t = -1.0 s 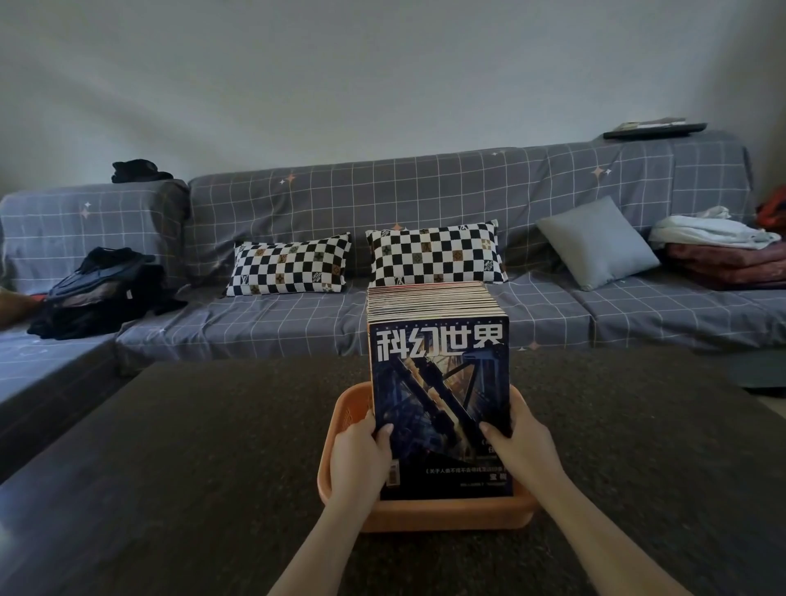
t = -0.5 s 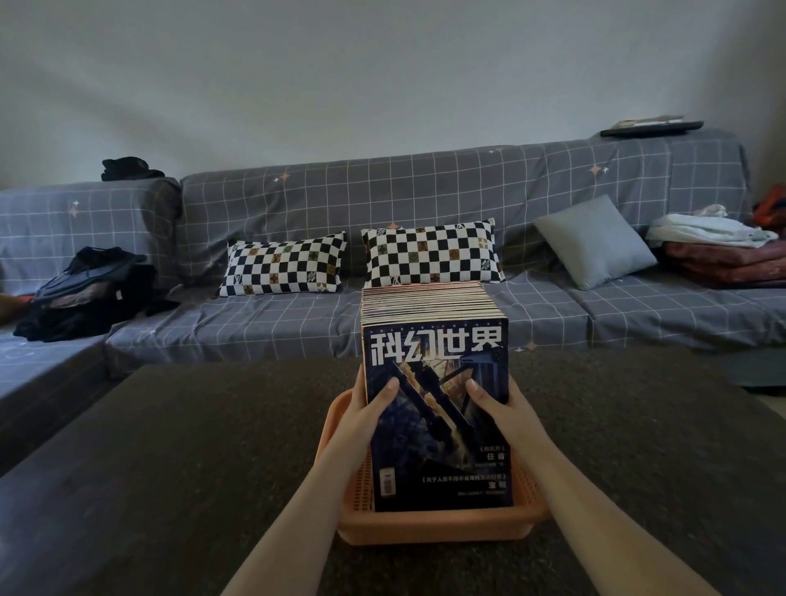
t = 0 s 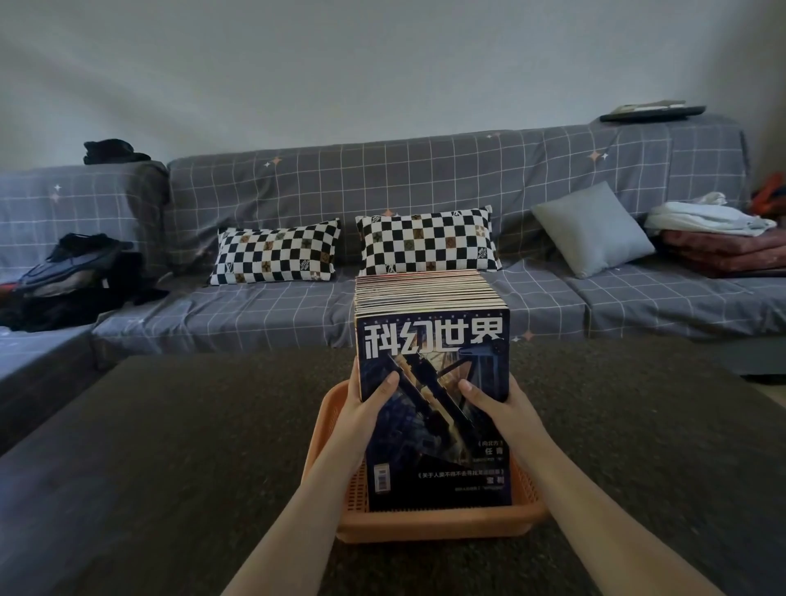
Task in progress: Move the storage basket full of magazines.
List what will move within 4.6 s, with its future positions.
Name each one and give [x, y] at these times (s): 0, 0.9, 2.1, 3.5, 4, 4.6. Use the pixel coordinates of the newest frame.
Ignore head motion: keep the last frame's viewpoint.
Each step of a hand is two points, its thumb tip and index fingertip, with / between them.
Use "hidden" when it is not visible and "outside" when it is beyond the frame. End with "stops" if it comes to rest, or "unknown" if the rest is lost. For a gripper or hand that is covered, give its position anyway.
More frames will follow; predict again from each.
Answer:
orange plastic storage basket: [429, 485] [429, 485] [472, 471] [661, 375] [676, 366] [678, 364]
stack of magazines with blue front cover: [435, 399] [433, 395] [469, 381] [652, 316] [669, 310] [672, 307]
left hand: [401, 381]/[373, 359] [350, 455]/[294, 436] [390, 468]/[365, 437] [605, 378]/[576, 355] [623, 365]/[595, 349] [624, 362]/[593, 347]
right hand: [460, 384]/[466, 363] [502, 450]/[546, 423] [555, 452]/[562, 428] [757, 374]/[753, 382] [777, 364]/[751, 382] [785, 356]/[761, 382]

